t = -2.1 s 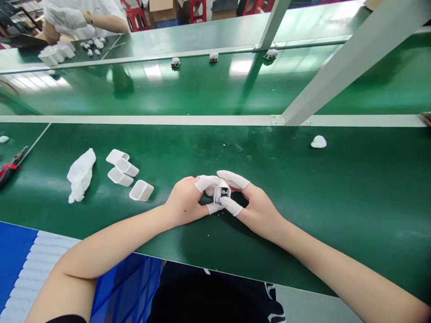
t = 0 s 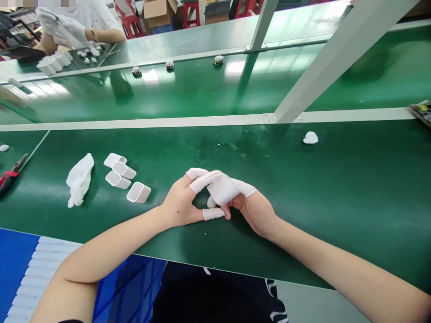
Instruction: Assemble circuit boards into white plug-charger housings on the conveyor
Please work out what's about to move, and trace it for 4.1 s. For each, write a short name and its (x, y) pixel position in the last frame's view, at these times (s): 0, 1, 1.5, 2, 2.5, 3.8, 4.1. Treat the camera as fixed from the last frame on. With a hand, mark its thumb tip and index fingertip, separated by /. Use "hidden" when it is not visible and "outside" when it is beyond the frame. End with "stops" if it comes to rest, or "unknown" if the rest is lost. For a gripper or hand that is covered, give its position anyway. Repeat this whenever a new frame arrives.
white charger housing: (223, 189) (224, 199) (224, 206) (225, 194) (214, 186) (219, 187) (221, 188)
circuit board with white pad: hidden hidden hidden hidden (214, 188) (218, 196) (219, 198)
left hand: (223, 210)/(222, 177) (220, 209)/(221, 186) (223, 225)/(224, 192) (216, 201)/(221, 181) (211, 194)/(217, 173) (208, 194)/(221, 180) (209, 196)/(222, 180)
right hand: (227, 181)/(212, 194) (219, 193)/(218, 207) (218, 198)/(212, 208) (226, 182)/(218, 193) (223, 189)/(220, 178) (224, 192)/(214, 181) (226, 195)/(214, 181)

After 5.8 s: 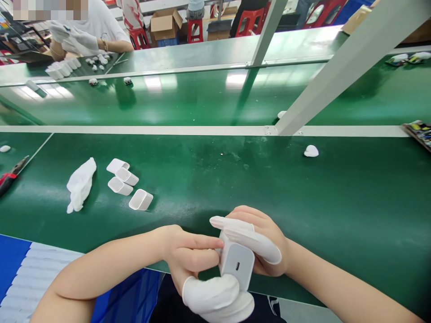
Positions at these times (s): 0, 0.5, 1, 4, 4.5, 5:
white charger housing: (236, 262) (232, 269) (225, 220) (229, 261) (229, 266) (222, 218)
left hand: (222, 263)/(224, 261) (212, 275)/(198, 284) (217, 239)/(209, 211) unknown
right hand: (234, 249)/(213, 235) (240, 254)/(219, 245) (229, 234)/(227, 196) (251, 260)/(230, 246) (256, 260)/(241, 268) (234, 225)/(224, 217)

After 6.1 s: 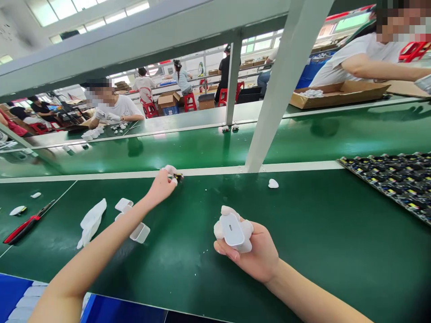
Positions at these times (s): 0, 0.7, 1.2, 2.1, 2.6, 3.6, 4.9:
white charger housing: (234, 232) (216, 235) (207, 247) (205, 244) (206, 232) (200, 224) (206, 228)
circuit board with white pad: (176, 177) (187, 199) (196, 216) stops
left hand: (172, 181)/(176, 175) (193, 235)/(198, 218) (191, 255)/(200, 245) unknown
right hand: (235, 231)/(222, 217) (217, 229)/(207, 219) (203, 246)/(197, 240) (214, 252)/(197, 227) (213, 237)/(202, 219) (199, 230)/(208, 221) (201, 223)/(216, 227)

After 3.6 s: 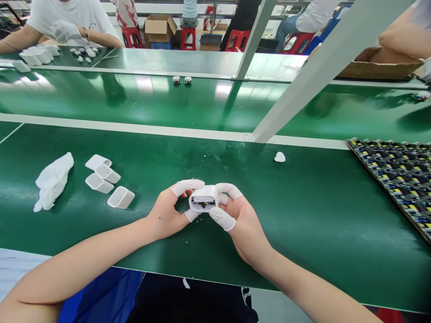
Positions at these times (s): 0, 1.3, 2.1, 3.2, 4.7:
white charger housing: (204, 198) (211, 202) (229, 186) (214, 192) (217, 195)
circuit board with white pad: (203, 204) (202, 203) (182, 185) (193, 182) (207, 217)
left hand: (200, 205)/(202, 188) (204, 207)/(211, 197) (187, 196)/(186, 189) (186, 174)/(189, 172) (212, 232)/(214, 202)
right hand: (206, 208)/(215, 195) (206, 197)/(220, 200) (228, 176)/(221, 184) (215, 185)/(210, 184) (207, 221)/(198, 214)

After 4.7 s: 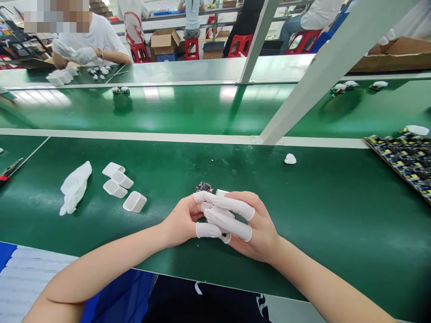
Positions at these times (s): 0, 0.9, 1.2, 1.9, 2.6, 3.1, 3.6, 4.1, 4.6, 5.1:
circuit board with white pad: (217, 221) (214, 221) (216, 223) (217, 220) (213, 221) (216, 222) (215, 221) (218, 220) (212, 216) (209, 215)
left hand: (222, 235)/(223, 206) (222, 246)/(216, 206) (223, 243)/(219, 210) (223, 233)/(227, 208) (219, 233)/(217, 210) (223, 239)/(228, 207) (222, 240)/(223, 208) (222, 238)/(223, 208) (221, 233)/(222, 201) (217, 229)/(216, 201)
right hand: (217, 225)/(208, 218) (222, 222)/(214, 226) (228, 224)/(217, 230) (215, 221)/(204, 218) (214, 219)/(202, 221) (213, 219)/(211, 227) (212, 227)/(213, 231) (215, 230)/(219, 232) (218, 216)/(216, 229) (213, 229)/(204, 224)

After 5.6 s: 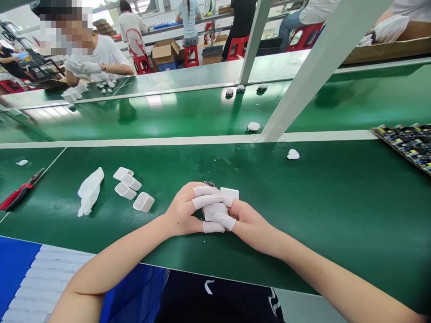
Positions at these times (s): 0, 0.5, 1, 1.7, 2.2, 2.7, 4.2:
white charger housing: (230, 195) (230, 195) (230, 195) (230, 195) (230, 195) (230, 195) (213, 207)
circuit board with white pad: (215, 212) (214, 214) (220, 214) (219, 214) (218, 210) (219, 213) (231, 191)
left hand: (225, 229)/(224, 197) (218, 229)/(224, 199) (217, 225)/(230, 202) (216, 226)/(228, 201) (217, 225)/(225, 196) (225, 232)/(228, 197) (212, 215)/(219, 195)
right hand: (213, 216)/(213, 219) (216, 218)/(222, 228) (216, 209)/(218, 223) (220, 226)/(226, 229) (220, 210)/(229, 232) (214, 214)/(214, 217) (229, 193)/(227, 180)

